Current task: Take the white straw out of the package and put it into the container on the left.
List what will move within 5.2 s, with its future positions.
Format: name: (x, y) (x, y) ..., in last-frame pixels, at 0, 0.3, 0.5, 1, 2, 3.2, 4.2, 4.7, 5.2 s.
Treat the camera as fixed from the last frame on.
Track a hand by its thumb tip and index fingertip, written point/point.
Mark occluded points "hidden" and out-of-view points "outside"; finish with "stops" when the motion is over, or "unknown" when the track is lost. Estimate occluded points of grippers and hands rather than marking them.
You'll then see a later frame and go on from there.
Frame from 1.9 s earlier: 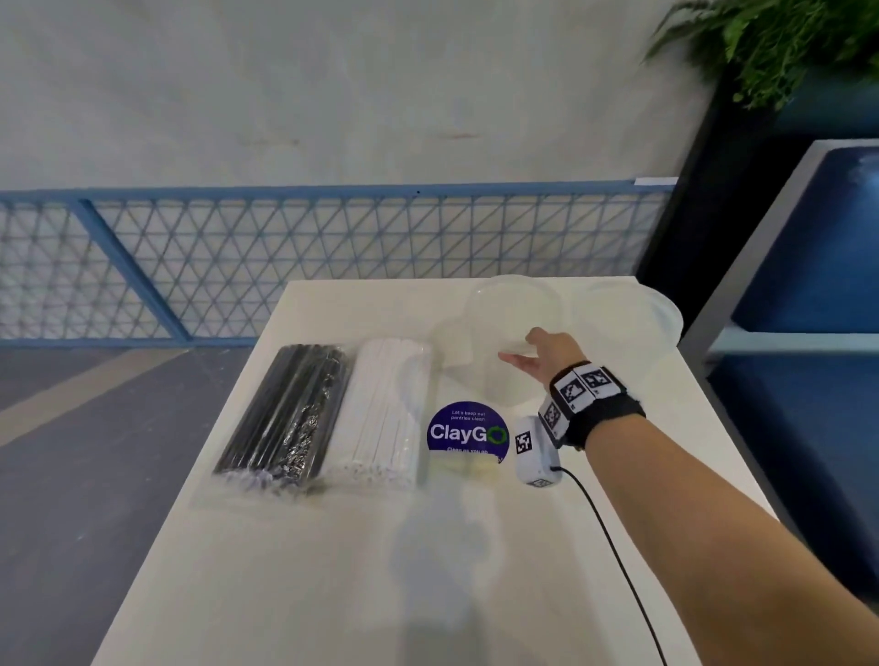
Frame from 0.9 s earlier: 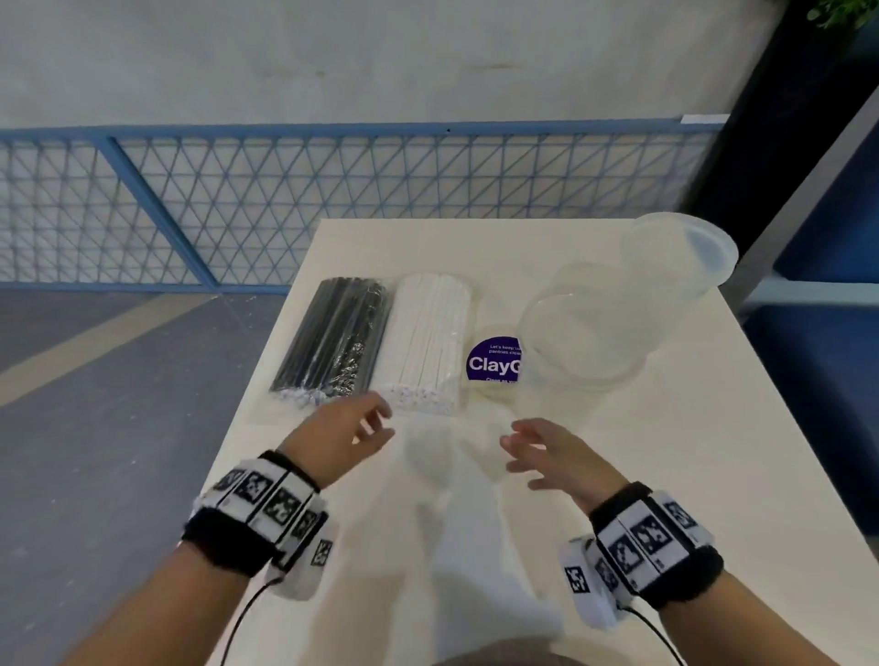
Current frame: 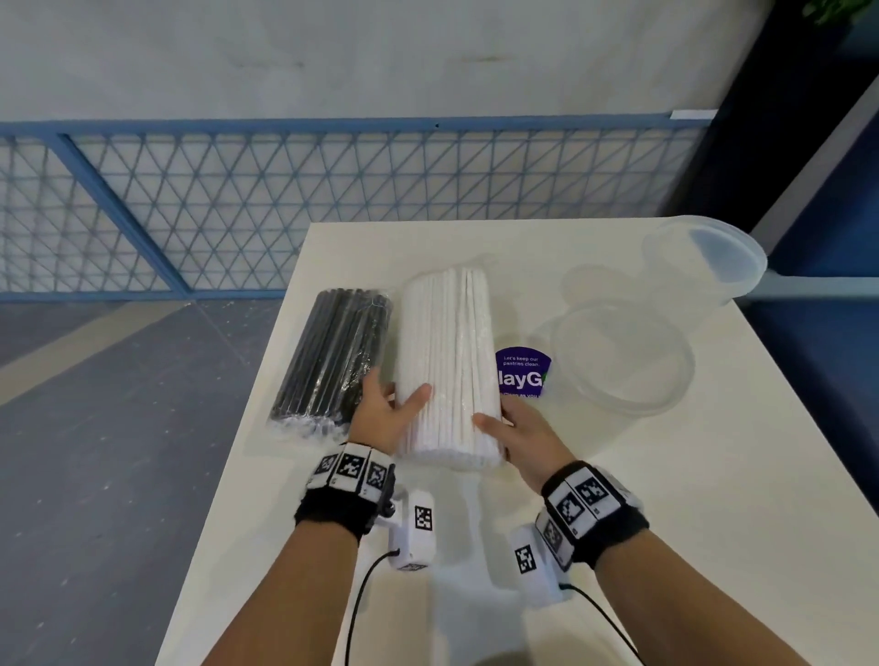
clear plastic white-straw package: (448, 363) (410, 393) (456, 388) (546, 457) (543, 434) (526, 421) (511, 422) (518, 425) (508, 434)
left hand: (425, 384)/(382, 365) (435, 421)/(391, 388) (486, 462)/(436, 427) (539, 505)/(488, 408) (537, 490)/(494, 403) (532, 483)/(485, 398) (534, 468)/(479, 392) (536, 470)/(473, 389) (534, 471)/(462, 387)
right hand: (469, 414)/(466, 397) (471, 458)/(467, 408) (431, 476)/(468, 384) (542, 472)/(542, 426) (668, 243)/(669, 260) (524, 453)/(508, 360) (489, 418)/(474, 387) (502, 425)/(492, 358) (482, 430)/(467, 384)

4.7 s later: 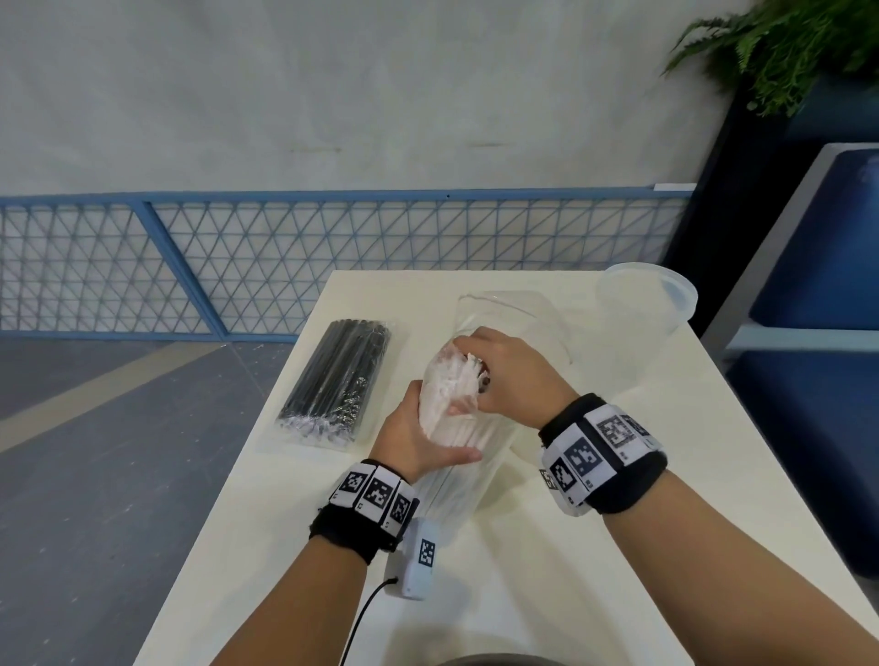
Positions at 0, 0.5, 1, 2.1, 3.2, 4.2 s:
clear plastic white-straw package: (470, 415) (462, 423) (466, 423) (460, 398) (457, 389) (415, 373)
bunch of white straws: hidden hidden (477, 368) (501, 336) (533, 296) (615, 283)
left hand: (480, 449)/(437, 387) (479, 452)/(430, 386) (478, 449)/(438, 397) (484, 415)/(431, 362) (479, 420)/(434, 374) (426, 384)/(387, 367)
right hand: (448, 405)/(445, 355) (431, 407)/(423, 372) (478, 341)/(478, 336) (504, 299)/(505, 289) (484, 296)/(487, 290) (570, 269)/(572, 270)

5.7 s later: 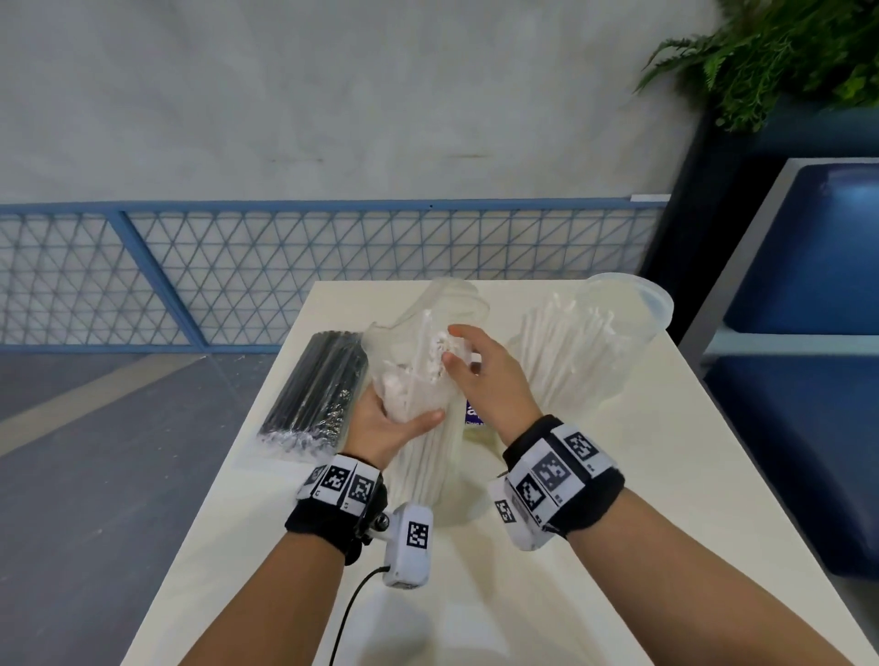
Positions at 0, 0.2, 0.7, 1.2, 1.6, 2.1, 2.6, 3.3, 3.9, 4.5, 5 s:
clear plastic white-straw package: (420, 384) (409, 386) (408, 384) (398, 382) (413, 389) (421, 392) (426, 391) (439, 395) (443, 391) (437, 379) (418, 374)
bunch of white straws: hidden hidden hidden hidden hidden hidden (461, 371) (491, 347) (517, 330) (552, 322) (648, 292)
left hand: (444, 414)/(418, 378) (444, 416)/(400, 364) (437, 407)/(402, 370) (430, 406)/(399, 369) (433, 419)/(414, 378) (435, 424)/(410, 374) (450, 425)/(418, 371) (458, 428)/(430, 373) (456, 427)/(428, 378) (447, 414)/(422, 372) (430, 396)/(393, 364)
right hand: (442, 352)/(444, 325) (440, 369)/(437, 331) (450, 358)/(456, 365) (432, 380)/(445, 387) (436, 379)/(440, 338) (415, 393)/(437, 365) (427, 363)/(458, 349) (459, 333)/(472, 323) (479, 325)/(487, 321) (525, 303)/(537, 300) (613, 275)/(624, 273)

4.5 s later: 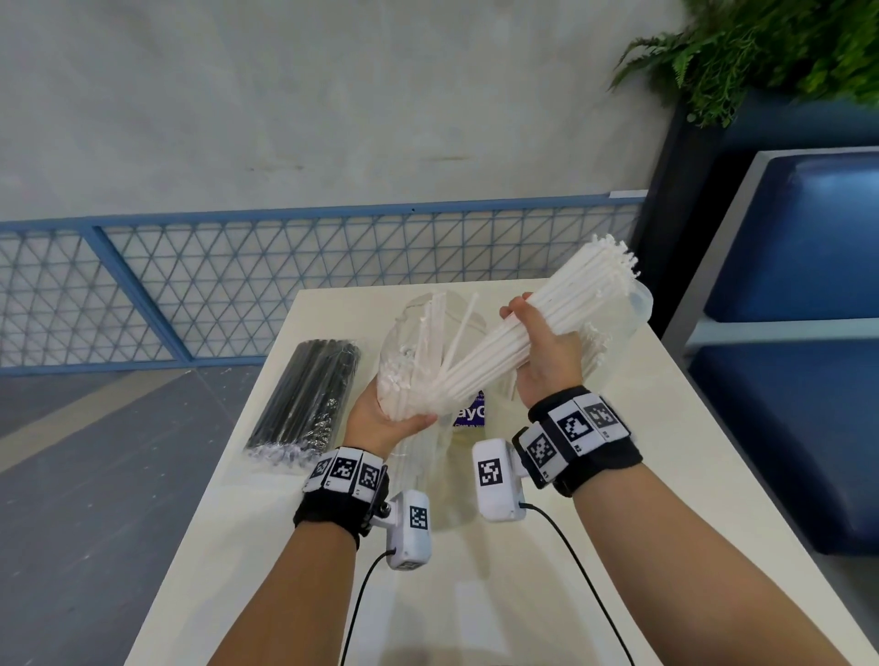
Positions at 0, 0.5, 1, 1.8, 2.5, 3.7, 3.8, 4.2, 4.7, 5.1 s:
clear plastic white-straw package: (423, 384) (404, 380) (413, 384) (411, 388) (410, 389) (408, 398) (411, 388) (419, 391) (423, 403) (424, 393)
bunch of white straws: (533, 323) (625, 289) (556, 343) hidden hidden hidden hidden hidden hidden hidden
bunch of white straws: hidden hidden hidden hidden hidden (439, 380) (446, 370) (482, 340) (471, 353) (515, 318)
left hand: (434, 419)/(408, 377) (417, 401)/(379, 371) (434, 407)/(399, 375) (428, 414)/(402, 380) (426, 416)/(401, 379) (426, 432)/(412, 393) (427, 430)/(410, 395) (433, 427)/(417, 401) stops
right hand: (506, 305)/(517, 302) (590, 274)/(600, 272) (542, 314)/(563, 291) (513, 346)/(558, 292) (496, 336)/(500, 309) (405, 390)/(412, 369) (414, 368)/(421, 352) (465, 305)/(475, 299) (428, 353)/(450, 340) (493, 295)/(502, 291)

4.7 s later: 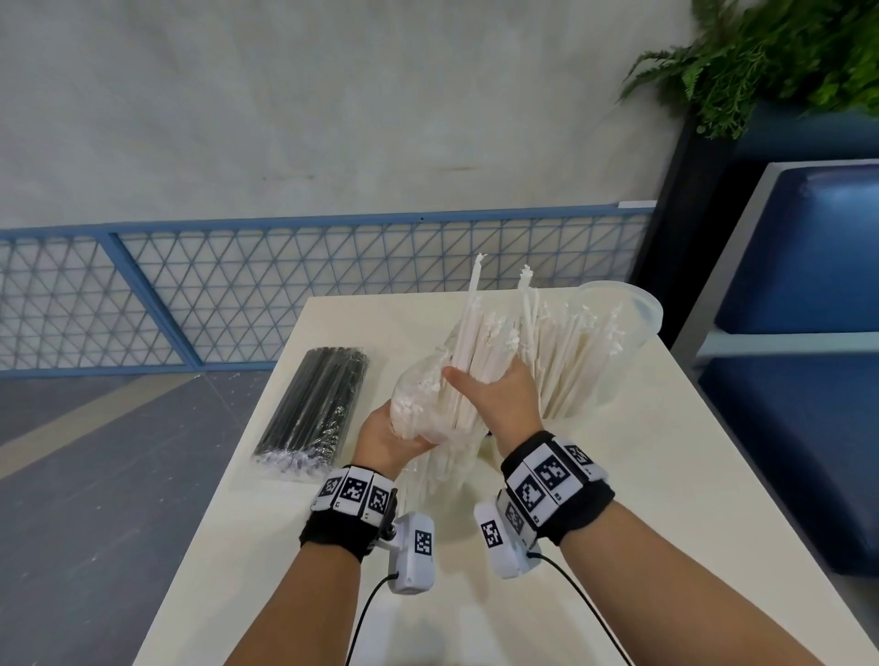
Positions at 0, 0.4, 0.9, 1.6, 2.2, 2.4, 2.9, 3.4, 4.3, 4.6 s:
clear plastic white-straw package: (431, 412) (432, 403) (439, 411) (425, 401) (436, 393) (434, 393) (434, 395) (431, 421) (446, 427) (442, 424)
bunch of white straws: (481, 364) (525, 330) (518, 339) (605, 310) (550, 334) (547, 346) (526, 342) hidden hidden hidden
bunch of white straws: hidden hidden hidden hidden hidden hidden hidden hidden (461, 406) (490, 380)
left hand: (443, 439)/(427, 410) (445, 439)/(424, 411) (447, 437)/(427, 409) (430, 425)/(407, 401) (439, 420)/(418, 391) (437, 423)/(417, 395) (438, 425)/(419, 395) (438, 438)/(424, 408) (479, 467)/(454, 418) (463, 471)/(436, 428)
right hand: (437, 363)/(459, 350) (503, 306)/(512, 302) (511, 315)/(509, 306) (589, 276)/(593, 275) (517, 343)/(562, 325) (521, 340)/(566, 316) (522, 336)/(562, 296) (445, 414)/(449, 382) (437, 406)/(443, 397) (474, 341)/(484, 331)

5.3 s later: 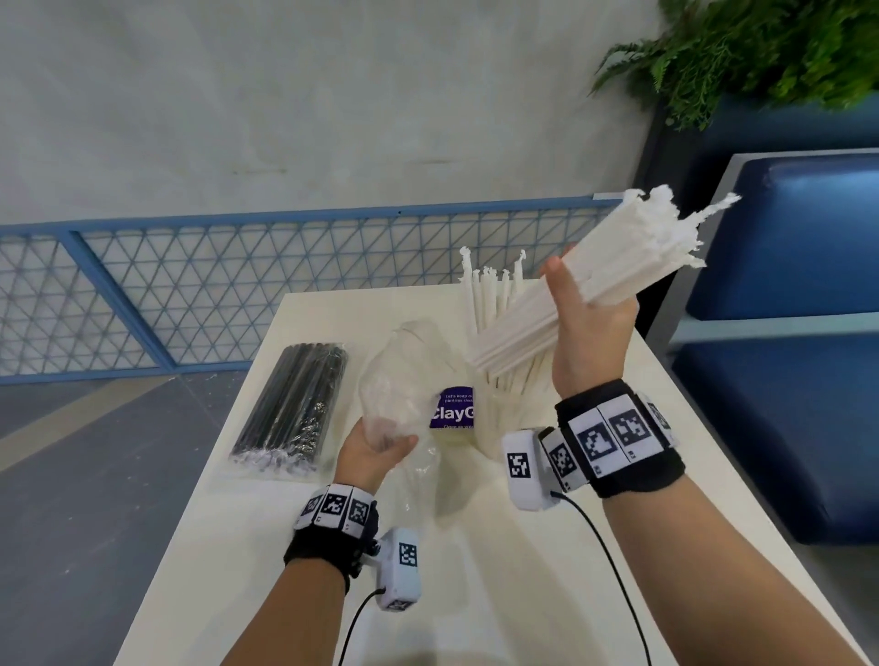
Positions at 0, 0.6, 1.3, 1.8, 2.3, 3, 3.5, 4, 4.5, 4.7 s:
clear plastic white-straw package: (407, 405) (407, 407) (372, 377) (388, 428) (494, 498) (529, 515) (543, 525) (551, 540) (516, 532) (516, 532)
bunch of white straws: (591, 282) (516, 321) (494, 322) (504, 329) hidden hidden hidden hidden hidden hidden
left hand: (419, 442)/(398, 430) (415, 424)/(400, 421) (374, 393)/(390, 402) (362, 422)/(397, 429) (459, 462)/(430, 447) (442, 476)/(459, 469) (555, 556)/(528, 476) (533, 612)/(501, 507) (480, 393)/(434, 310) (500, 389)/(485, 332)
right hand: (552, 259)/(562, 257) (474, 323)/(492, 316) (461, 339)/(498, 317) (519, 452)/(553, 408) (567, 492)/(563, 479) (613, 486)/(640, 441) (558, 553)/(565, 501) (614, 600)/(623, 503) (521, 380)/(581, 310) (505, 379)/(570, 302)

